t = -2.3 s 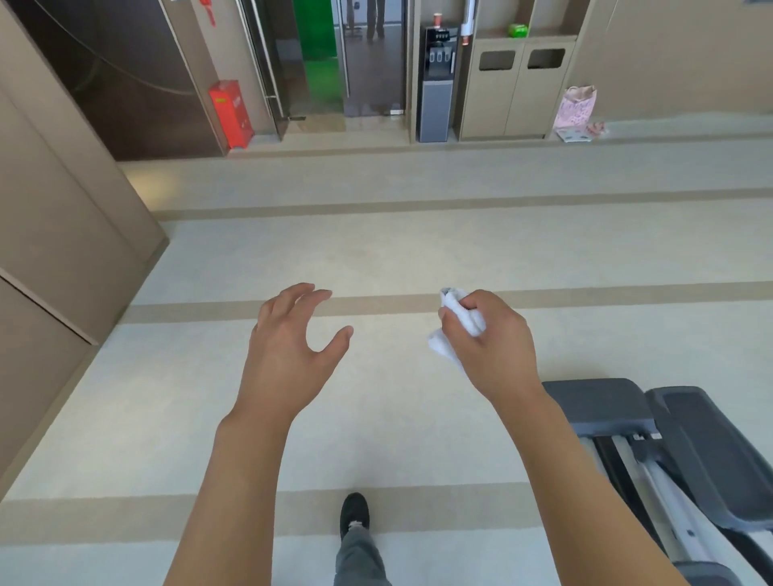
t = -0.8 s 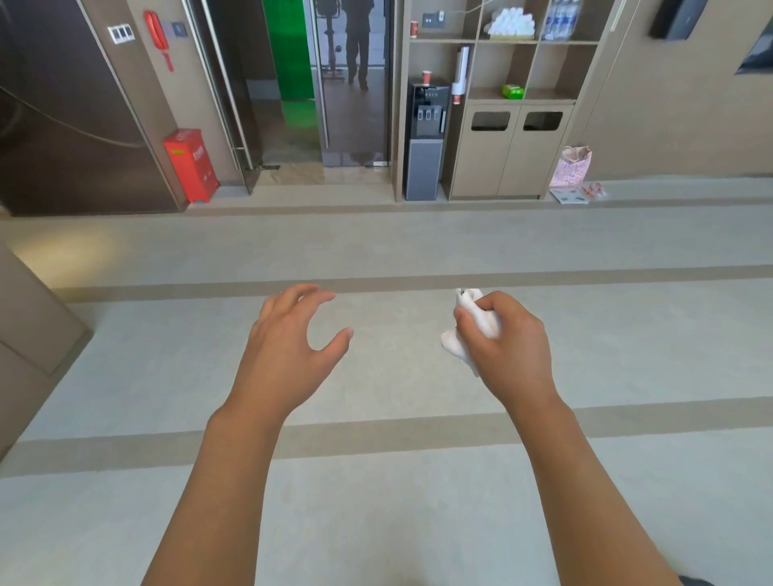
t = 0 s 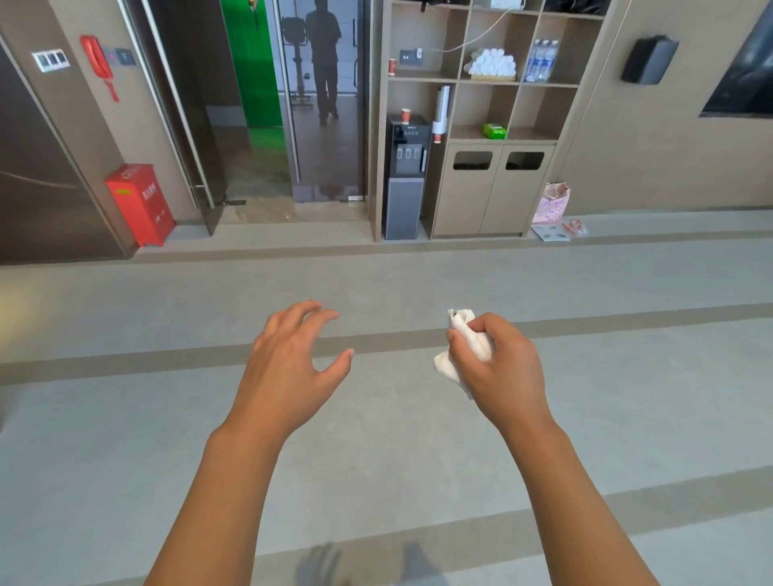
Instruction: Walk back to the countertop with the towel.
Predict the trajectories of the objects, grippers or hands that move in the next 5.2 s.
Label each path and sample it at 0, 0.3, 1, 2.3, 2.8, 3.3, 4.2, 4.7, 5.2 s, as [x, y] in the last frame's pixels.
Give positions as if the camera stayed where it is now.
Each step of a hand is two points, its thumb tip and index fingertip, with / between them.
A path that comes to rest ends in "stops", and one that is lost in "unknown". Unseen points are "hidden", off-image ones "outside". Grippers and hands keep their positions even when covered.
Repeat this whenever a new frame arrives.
small white towel: [461, 347] [397, 278] [468, 198] [452, 126] [436, 118] [448, 101] [434, 89] [432, 87] [443, 81]
left hand: [347, 349]/[336, 313] [311, 285]/[304, 257] [409, 199]/[404, 182] [419, 122]/[418, 113] [403, 119]/[401, 111] [421, 103]/[416, 98] [412, 83]/[410, 78] [412, 85]/[410, 80] [426, 82]/[423, 76]
right hand: [458, 332]/[469, 342] [391, 269]/[403, 276] [465, 192]/[472, 196] [450, 123]/[453, 126] [434, 115]/[438, 118] [445, 98]/[449, 100] [431, 87]/[434, 88] [429, 86]/[432, 86] [441, 78]/[443, 79]

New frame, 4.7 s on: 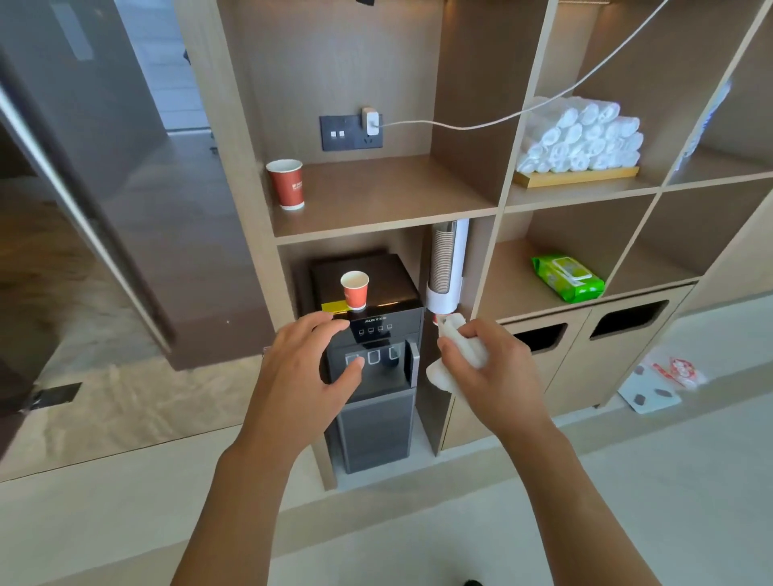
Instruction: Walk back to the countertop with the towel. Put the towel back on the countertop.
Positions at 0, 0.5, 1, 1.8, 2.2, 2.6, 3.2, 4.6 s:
small white towel: [455, 352] [480, 260] [476, 214] [400, 193] [410, 195] [404, 183] [402, 181] [395, 186]
left hand: [358, 355]/[348, 320] [415, 276]/[400, 249] [425, 234]/[411, 214] [389, 200]/[385, 188] [402, 210]/[398, 199] [392, 193]/[389, 198] [381, 189]/[383, 182] [392, 190]/[390, 183]
right hand: [441, 344]/[456, 340] [472, 251]/[478, 249] [467, 208]/[474, 207] [394, 192]/[403, 193] [418, 187]/[413, 186] [405, 189]/[406, 177] [421, 178]/[409, 176] [412, 191]/[395, 184]

